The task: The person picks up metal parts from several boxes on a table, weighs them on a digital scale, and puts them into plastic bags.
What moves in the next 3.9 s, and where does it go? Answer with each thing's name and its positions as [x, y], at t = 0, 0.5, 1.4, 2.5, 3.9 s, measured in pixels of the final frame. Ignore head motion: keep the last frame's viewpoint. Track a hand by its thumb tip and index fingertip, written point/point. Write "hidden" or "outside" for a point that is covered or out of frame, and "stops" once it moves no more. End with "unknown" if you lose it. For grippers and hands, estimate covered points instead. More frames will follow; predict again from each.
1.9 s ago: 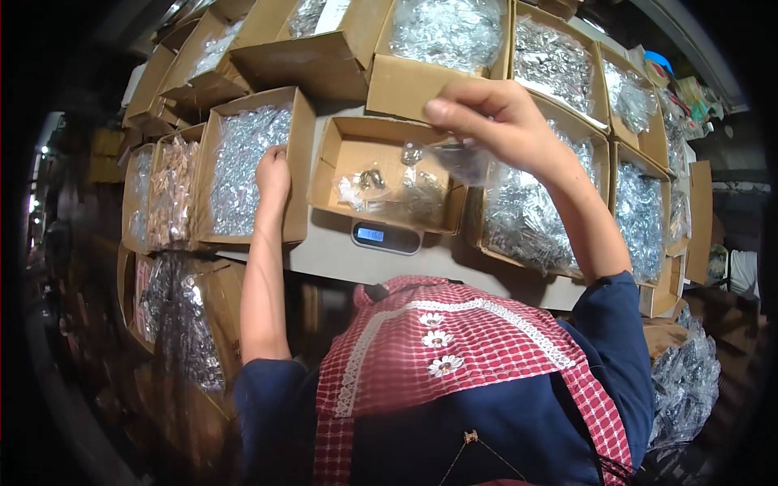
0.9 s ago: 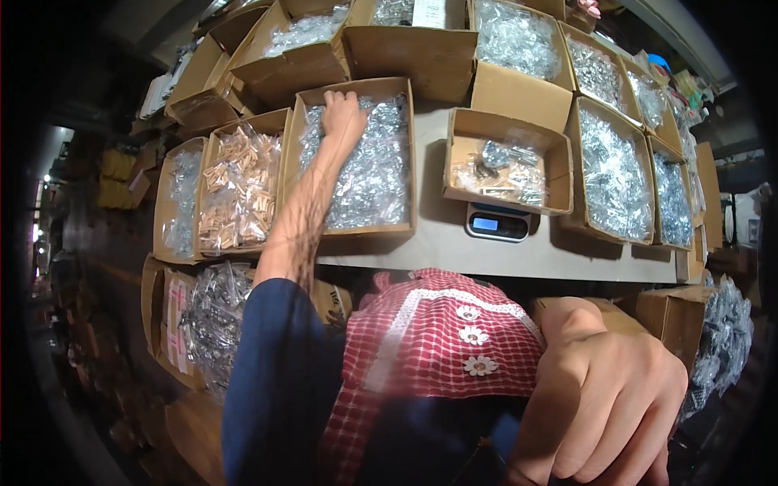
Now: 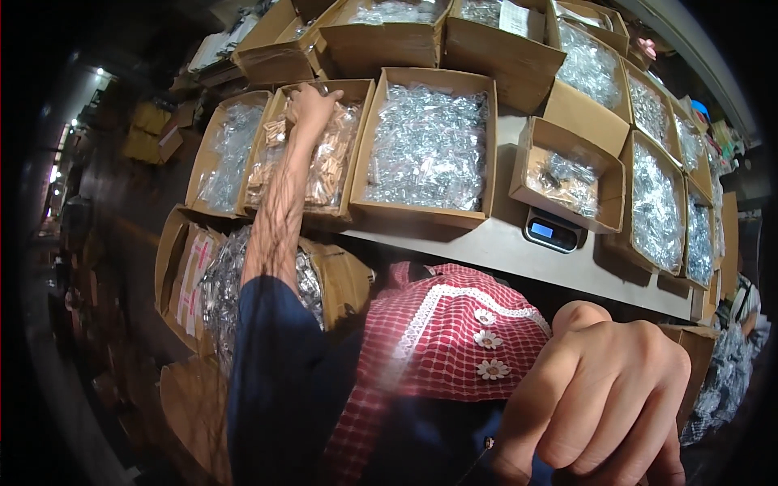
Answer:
small bags of wooden dowels and screws: [323, 97] [293, 80] hidden [593, 174] hidden
small clear bag of silver fittings: hidden hidden [247, 132] [558, 158] hidden
left hand: [340, 94]/[306, 86] [277, 80]/[280, 81] [241, 119]/[246, 118] [557, 135]/[559, 134] [237, 409]/[240, 407]

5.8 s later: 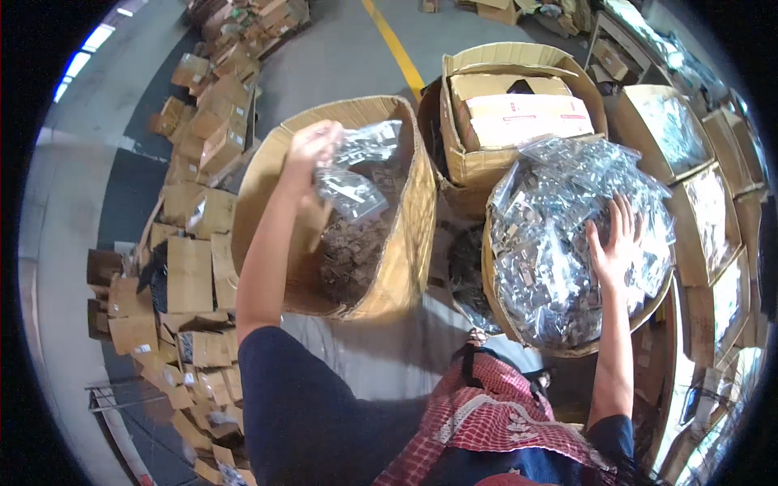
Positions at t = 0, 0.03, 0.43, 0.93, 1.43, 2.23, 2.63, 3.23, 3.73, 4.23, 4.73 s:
clear bag of metal hinges: [367, 142] [360, 137] [612, 236] [698, 387] [717, 385] [717, 385] hidden hidden hidden hidden hidden
clear bag of metal hinges: [350, 193] [340, 194] [472, 301] [631, 348] [674, 378] [716, 407] [709, 383] stops
left hand: [342, 132]/[345, 140] [322, 124]/[325, 134] [629, 195]/[627, 234] [697, 341]/[696, 359] [716, 369]/[715, 378] [721, 335]/[720, 338] [721, 307]/[721, 304] stops
right hand: [596, 223]/[615, 202] [594, 222]/[614, 202] [648, 328]/[647, 261] [709, 421]/[720, 398] [700, 418]/[713, 394] unknown

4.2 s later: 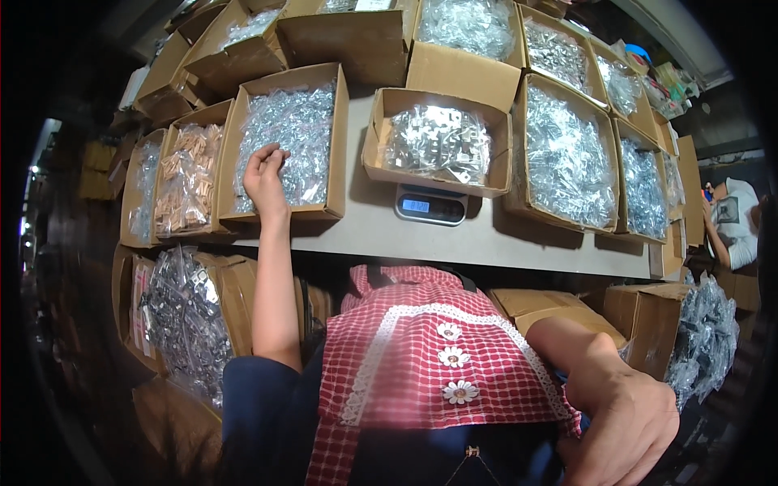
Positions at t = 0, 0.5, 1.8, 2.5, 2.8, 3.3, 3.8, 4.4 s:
small cardboard weighing tray: [438, 142] [438, 142] [438, 142] [443, 142] [432, 152] [616, 115] [699, 150] [688, 133]
clear bag of metal hinges: [439, 142] [439, 142] [439, 142] [439, 142] [437, 157] [622, 114] [698, 144] [664, 126]
left hand: [277, 153]/[277, 146] [279, 150]/[280, 143] [276, 149]/[271, 140] [385, 131]/[362, 110] [351, 156]/[352, 127] [357, 72]/[344, 59] [318, 177]/[292, 157] [316, 178]/[286, 159]
right hand: [596, 485]/[598, 468] [663, 436]/[629, 413] [505, 216]/[495, 217] [521, 172]/[508, 175] [511, 192]/[494, 198] [671, 197]/[643, 165] [705, 157]/[702, 165] [681, 135]/[703, 153]

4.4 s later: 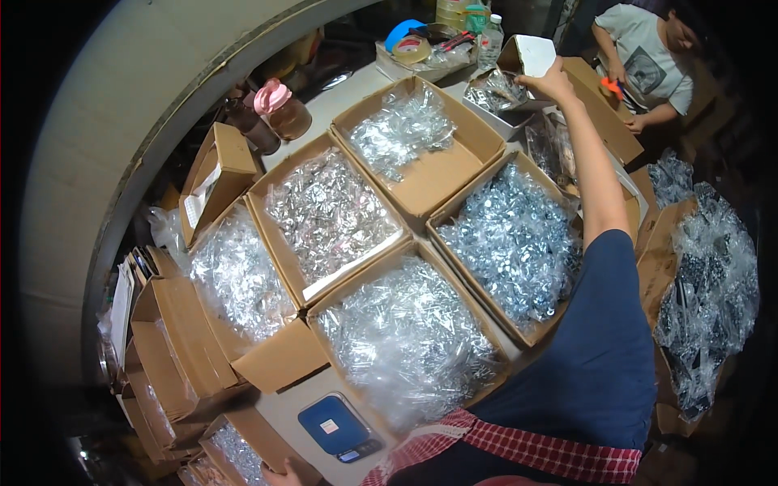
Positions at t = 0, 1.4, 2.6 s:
small cardboard weighing tray: [525, 61] [292, 375] [375, 388]
left hand: [287, 461]/[264, 461] [274, 471]/[252, 474] [152, 403]/[145, 394]
right hand: [520, 77]/[558, 60] [323, 416]/[331, 373] [441, 377]/[438, 357]

